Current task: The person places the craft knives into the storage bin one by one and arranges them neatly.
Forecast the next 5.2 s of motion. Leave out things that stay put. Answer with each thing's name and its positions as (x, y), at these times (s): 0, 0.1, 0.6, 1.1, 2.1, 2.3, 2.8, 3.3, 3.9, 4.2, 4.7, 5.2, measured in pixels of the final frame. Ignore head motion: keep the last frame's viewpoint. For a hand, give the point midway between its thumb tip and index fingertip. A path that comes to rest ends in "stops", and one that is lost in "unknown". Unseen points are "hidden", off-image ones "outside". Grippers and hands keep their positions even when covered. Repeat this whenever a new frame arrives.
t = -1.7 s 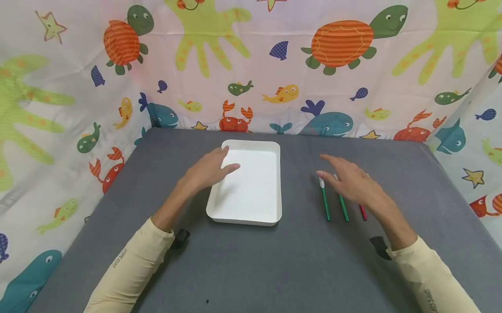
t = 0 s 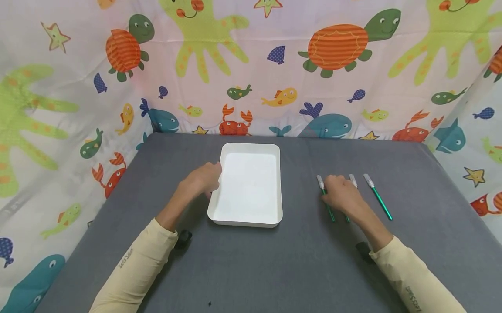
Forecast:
green craft knife: (326, 198) (326, 198) (323, 189) (312, 180) (262, 181) (252, 187) (235, 193) (226, 198) (219, 200) stops
right hand: (329, 196) (330, 195) (321, 183) (311, 175) (261, 175) (252, 180) (237, 188) (229, 194) (224, 197) (224, 197) (228, 190) (250, 173)

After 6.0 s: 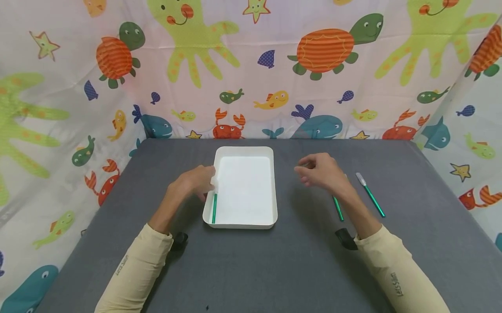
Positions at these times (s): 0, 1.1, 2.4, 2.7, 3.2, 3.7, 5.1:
green craft knife: (336, 200) (335, 198) (331, 194) (324, 191) (307, 184) (292, 183) (252, 188)
right hand: (298, 167) (335, 193) (331, 193) (326, 190) (306, 182) (292, 179) (252, 183)

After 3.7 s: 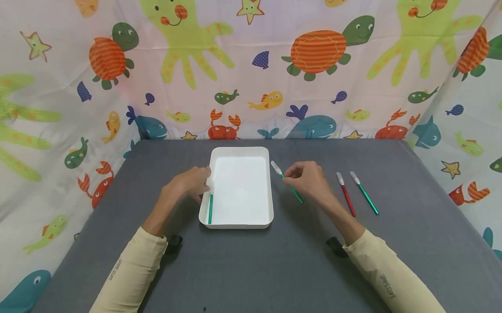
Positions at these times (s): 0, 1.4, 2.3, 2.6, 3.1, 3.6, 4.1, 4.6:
green craft knife: (287, 183) (247, 188) (226, 201) (220, 203) (215, 203) stops
right hand: (287, 179) (247, 183) (227, 197) (222, 200) (218, 203) (222, 202) (240, 185) (269, 175)

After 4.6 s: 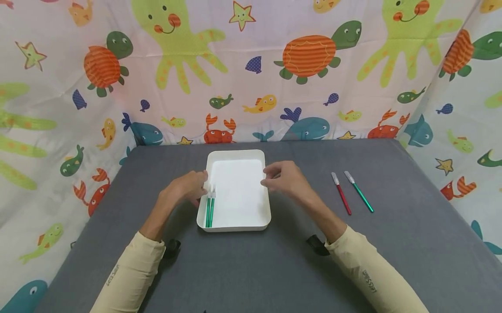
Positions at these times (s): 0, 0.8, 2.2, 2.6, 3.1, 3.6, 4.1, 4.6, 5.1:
green craft knife: (359, 191) (359, 191) (359, 192) (359, 191) (357, 191) (347, 186) (330, 182) (317, 177) (303, 174)
right hand: (265, 177) (341, 175) (359, 191) (360, 190) (359, 190) (347, 185) (331, 181) (317, 179) (302, 175)

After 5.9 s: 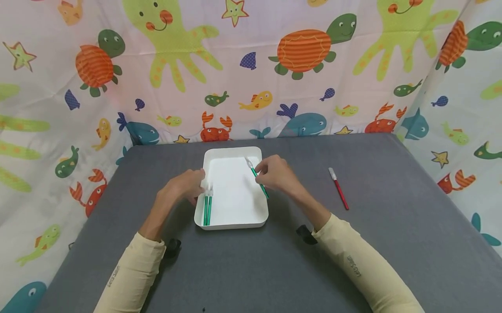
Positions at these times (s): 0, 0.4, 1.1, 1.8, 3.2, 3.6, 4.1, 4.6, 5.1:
green craft knife: (257, 178) (243, 187) (223, 201) (216, 204) stops
right hand: (259, 176) (245, 185) (225, 199) (219, 201) (230, 188) (256, 177) (283, 175) (316, 177) (336, 179)

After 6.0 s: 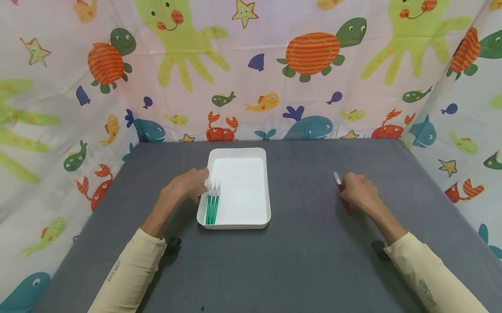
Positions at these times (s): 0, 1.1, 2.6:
red craft knife: (343, 193) (316, 185) (242, 197)
right hand: (346, 194) (315, 183) (243, 193)

